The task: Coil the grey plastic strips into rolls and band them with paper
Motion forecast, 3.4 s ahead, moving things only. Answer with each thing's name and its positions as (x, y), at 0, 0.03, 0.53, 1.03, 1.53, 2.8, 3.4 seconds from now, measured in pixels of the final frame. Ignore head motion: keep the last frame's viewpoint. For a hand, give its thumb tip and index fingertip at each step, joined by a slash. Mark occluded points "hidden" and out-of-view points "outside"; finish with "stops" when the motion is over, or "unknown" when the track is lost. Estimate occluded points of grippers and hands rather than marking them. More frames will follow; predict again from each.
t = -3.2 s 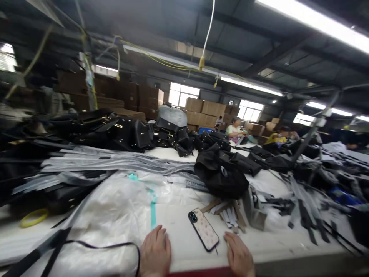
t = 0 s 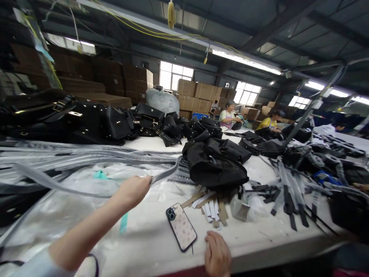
grey plastic-wrapped strip: (104, 195) (102, 206) outside outside outside outside outside
left hand: (146, 186)/(146, 188) (147, 194)/(147, 196) outside outside outside (246, 276)/outside outside
right hand: (210, 246)/(206, 241) (210, 246)/(205, 241) outside/(248, 259) outside outside outside outside

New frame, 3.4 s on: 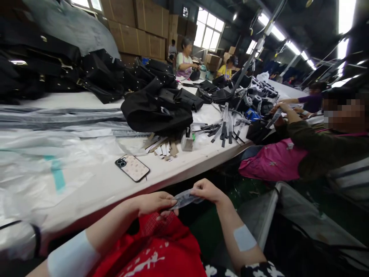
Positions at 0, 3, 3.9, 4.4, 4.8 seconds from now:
grey plastic-wrapped strip: (183, 199) (163, 189) hidden hidden hidden
left hand: (180, 202)/(178, 215) (171, 194)/(164, 201) unknown

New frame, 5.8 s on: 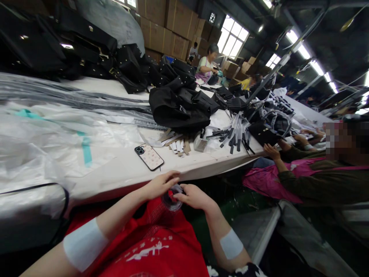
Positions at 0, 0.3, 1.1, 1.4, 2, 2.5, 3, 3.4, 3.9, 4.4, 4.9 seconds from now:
grey plastic-wrapped strip: (172, 198) (169, 189) (120, 192) (130, 184) (157, 170) (155, 171) (159, 193) (160, 196) (159, 197) (156, 199) (153, 203)
white paper strip: hidden hidden hidden hidden hidden (181, 146) (183, 160) (181, 161) (183, 166) (183, 163) (183, 161)
left hand: (177, 177)/(179, 176) (169, 177)/(174, 176) (116, 180)/(124, 179) (126, 188)/(131, 177) (154, 175)/(158, 165) (151, 170)/(154, 164) (159, 184)/(161, 181) (161, 188)/(164, 184) (160, 189)/(164, 185) (157, 191)/(161, 187) (154, 195)/(159, 190)
right hand: (175, 196)/(176, 195) (168, 193)/(170, 188) (170, 147)/(174, 145) (178, 146)/(178, 147) (171, 147)/(175, 145) (187, 145)/(187, 146) (187, 159)/(187, 159) (182, 162)/(182, 162) (182, 166)/(182, 163) (184, 164)/(182, 165) (185, 161)/(185, 163)

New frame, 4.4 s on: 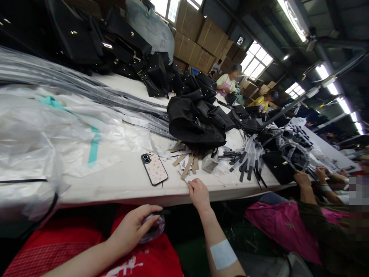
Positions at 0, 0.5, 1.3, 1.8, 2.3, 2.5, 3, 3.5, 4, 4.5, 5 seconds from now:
grey plastic-wrapped strip: (153, 226) (148, 232) (146, 233) (147, 231) (147, 232) (146, 232) (141, 234) (140, 243) (141, 249) (144, 253) (144, 248)
white paper strip: (189, 183) (189, 181) (177, 179) (176, 181) (177, 176) (177, 173) (154, 222) (150, 234) (153, 231) (157, 232) (152, 233)
left hand: (156, 217)/(161, 211) (152, 221)/(158, 215) (150, 222)/(156, 216) (150, 222)/(156, 215) (151, 222)/(157, 214) (149, 222)/(155, 215) (148, 211)/(151, 212) (150, 215)/(154, 218) (151, 224)/(151, 233) (152, 239)/(153, 245) (150, 240)/(148, 241)
right hand: (190, 185)/(187, 184) (191, 182)/(191, 183) (182, 184)/(182, 186) (183, 184)/(182, 184) (184, 182)/(183, 183) (185, 179)/(185, 179) (170, 210)/(164, 213) (155, 235)/(150, 230) (157, 224)/(155, 219) (151, 223)/(153, 230) (154, 231)/(153, 237)

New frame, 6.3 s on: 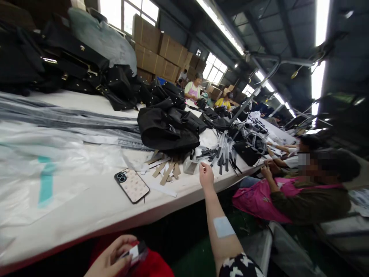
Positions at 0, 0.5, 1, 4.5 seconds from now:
grey plastic-wrapped strip: (134, 255) (133, 251) (132, 246) hidden
white paper strip: (134, 252) (134, 248) (134, 244) hidden
right hand: (201, 166)/(200, 165) (195, 159)/(194, 160) (194, 170)/(195, 173) unknown

